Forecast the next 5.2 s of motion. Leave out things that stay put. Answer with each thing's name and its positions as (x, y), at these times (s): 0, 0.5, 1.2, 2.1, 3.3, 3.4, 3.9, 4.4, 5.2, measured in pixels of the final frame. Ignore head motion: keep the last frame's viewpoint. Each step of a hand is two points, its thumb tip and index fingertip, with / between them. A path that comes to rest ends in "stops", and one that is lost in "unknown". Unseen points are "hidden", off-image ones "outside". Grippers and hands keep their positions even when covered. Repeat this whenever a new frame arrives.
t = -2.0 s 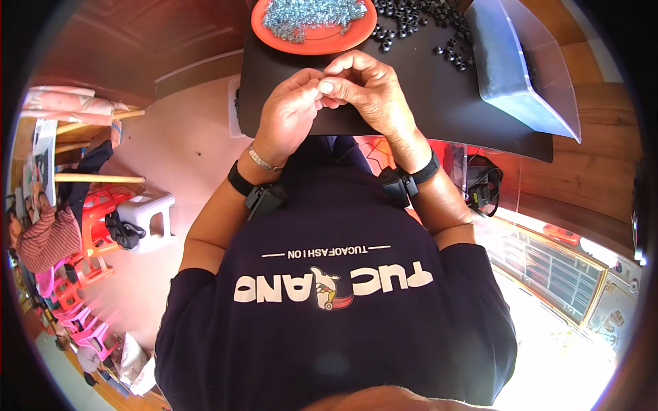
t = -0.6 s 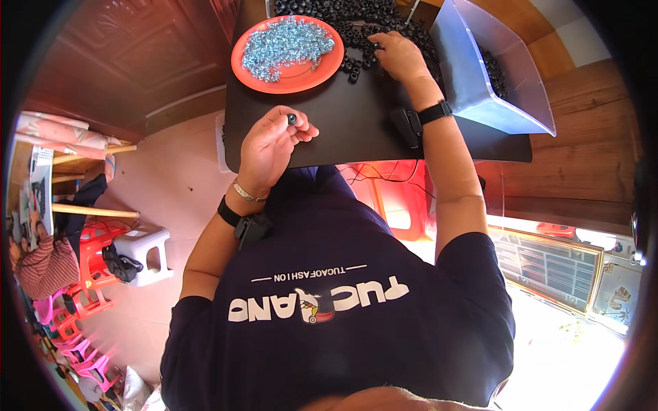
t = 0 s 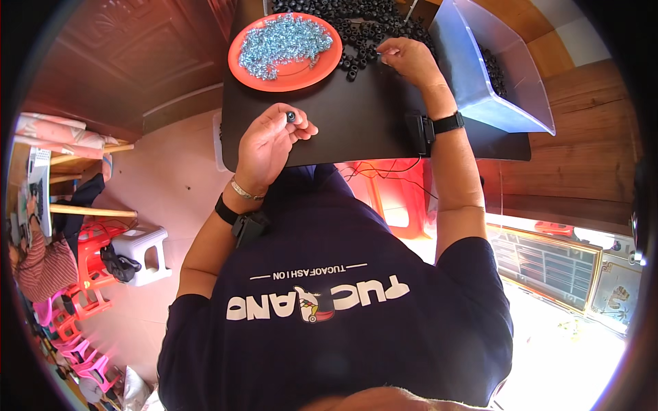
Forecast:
black plastic shell with blue insert: (290, 116) (290, 116) (291, 116) (293, 118) (298, 119) (299, 120) (306, 126) stops
small black plastic cap: hidden (374, 52) (349, 89) (327, 111) (314, 120) (312, 122) (310, 127) (312, 129) (310, 123)
left hand: (280, 114)/(297, 120) (280, 114)/(296, 120) (280, 114)/(298, 118) (282, 115)/(298, 119) (286, 116)/(303, 117) (288, 117)/(306, 117) (298, 123)/(315, 122) (302, 124)/(318, 125) (297, 124)/(312, 119)
right hand: (386, 55)/(381, 50) (380, 52)/(377, 50) (361, 88)/(344, 79) (337, 109)/(322, 103) (325, 120)/(313, 114) (322, 122)/(312, 115) (318, 125)/(311, 121) (318, 128)/(312, 123) (319, 120)/(315, 110)

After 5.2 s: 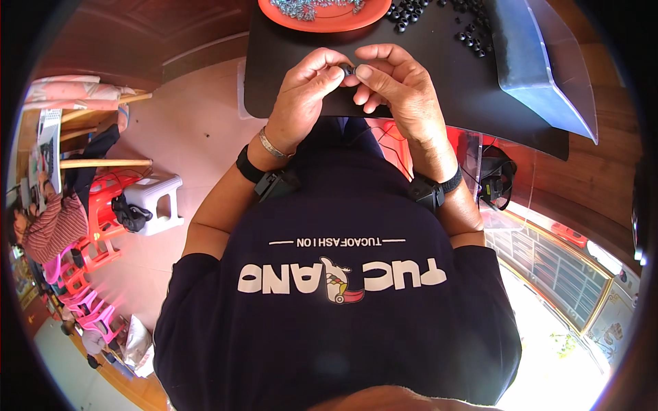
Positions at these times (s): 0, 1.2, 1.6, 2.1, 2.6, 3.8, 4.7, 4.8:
black plastic shell with blue insert: (345, 70) (356, 82) stops
small black plastic cap: (351, 70) (362, 83) (362, 87) (362, 85) (362, 87) (362, 87) hidden hidden
left hand: (337, 69)/(353, 66) (354, 86)/(359, 75) (356, 89)/(359, 78) (358, 86)/(366, 83) (358, 88)/(363, 86) (354, 88)/(361, 81) stops
right hand: (362, 68)/(357, 58) (375, 74)/(356, 64) (377, 79)/(359, 65) (379, 80)/(363, 60) (376, 82)/(361, 60) (380, 83)/(358, 64) (373, 81)/(370, 72) (372, 80)/(369, 72)

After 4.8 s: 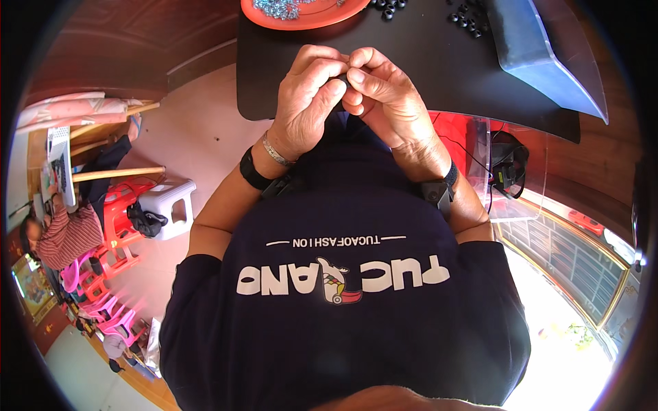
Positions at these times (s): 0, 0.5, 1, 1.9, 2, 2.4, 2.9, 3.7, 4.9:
black plastic shell with blue insert: (341, 77) (335, 69) (333, 66) (328, 61) (327, 60) (331, 66) (337, 65) (337, 67) (271, 50)
left hand: (342, 82)/(349, 71) (328, 70)/(338, 63) (336, 78)/(348, 71) (325, 65)/(336, 62) (321, 63)/(335, 60) (323, 62)/(340, 65) (331, 64)/(342, 67) (331, 65)/(338, 72) (261, 54)/(281, 47)
right hand: (359, 72)/(355, 64) (349, 63)/(334, 82) (351, 68)/(339, 86) (355, 65)/(335, 74) (350, 71)/(338, 67) (336, 79)/(338, 59) (339, 74)/(347, 63) (342, 74)/(346, 67) (336, 59)/(341, 53)

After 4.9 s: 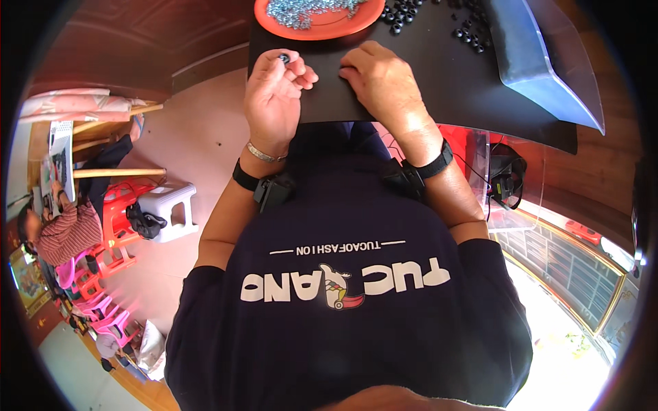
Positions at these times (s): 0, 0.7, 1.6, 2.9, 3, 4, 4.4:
black plastic shell with blue insert: (284, 59) (303, 62) (305, 66) (330, 74) (329, 74) (324, 79) (329, 82)
small black plastic cap: hidden (361, 62) (350, 73) (340, 78) (339, 78) (344, 77) (347, 80)
left hand: (273, 62)/(293, 56) (290, 65)/(311, 57) (289, 62)/(317, 65) (325, 76)/(341, 77) (323, 76)/(339, 76) (314, 79)/(332, 83) (320, 80)/(335, 83)
right hand: (344, 71)/(349, 65) (364, 66)/(360, 55) (361, 67)/(348, 67) (338, 84)/(335, 69) (337, 83)/(335, 69) (360, 72)/(343, 70) (360, 76)/(349, 70)

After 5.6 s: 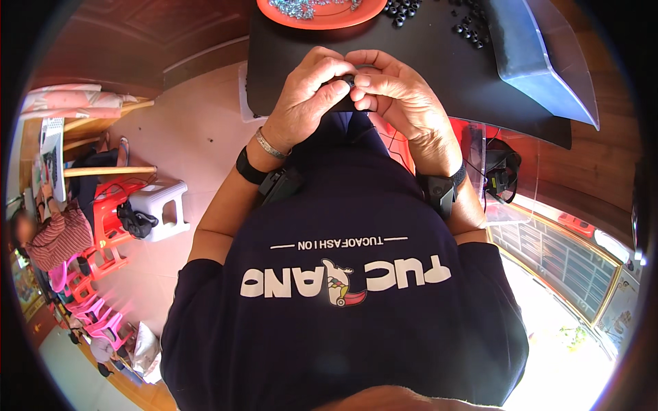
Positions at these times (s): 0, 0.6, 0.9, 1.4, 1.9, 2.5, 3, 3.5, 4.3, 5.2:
black hollow plastic shell: hidden hidden hidden hidden hidden hidden hidden (409, 13) (363, 66) (356, 67)
left hand: (346, 84)/(353, 76) (345, 79)/(351, 74) (338, 77)/(345, 74) (339, 76)/(339, 76) (331, 73)/(335, 80) (336, 74)/(339, 86) (340, 77)/(341, 87) (340, 74)/(341, 88) (349, 56)/(366, 66) (341, 60)/(357, 69)
right hand: (361, 75)/(349, 61) (360, 73)/(347, 59) (361, 73)/(344, 60) (348, 86)/(346, 68) (341, 85)/(344, 77) (528, 17)/(531, 8) (447, 12)/(446, 2) (414, 19)/(411, 9) (363, 78)/(365, 57) (358, 83)/(356, 60)

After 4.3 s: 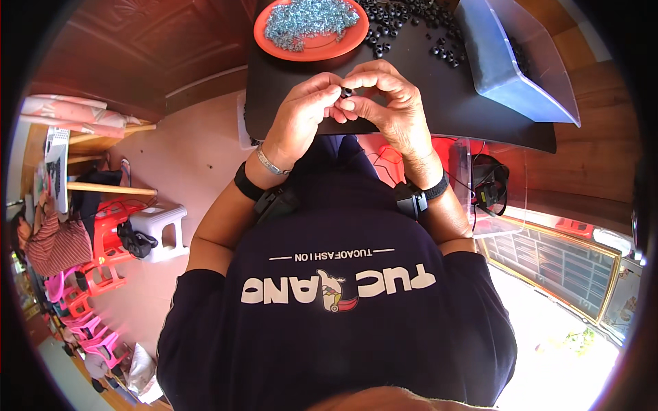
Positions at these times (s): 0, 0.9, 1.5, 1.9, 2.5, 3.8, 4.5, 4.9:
black hollow plastic shell: (345, 92) (339, 94) (338, 94) (327, 92) (309, 84) (316, 88) (308, 89) (310, 88)
left hand: (332, 84)/(349, 92) (326, 88)/(341, 95) (325, 90)/(344, 92) (315, 88)/(335, 90) (298, 83)/(316, 86) (309, 88)/(324, 90) (299, 88)/(315, 92) (302, 86)/(317, 91)
right hand: (345, 104)/(346, 84) (341, 108)/(338, 88) (339, 105)/(337, 87) (328, 102)/(330, 84) (337, 34)/(336, 29) (328, 87)/(331, 83) (363, 46)/(365, 42) (432, 33)/(432, 34)

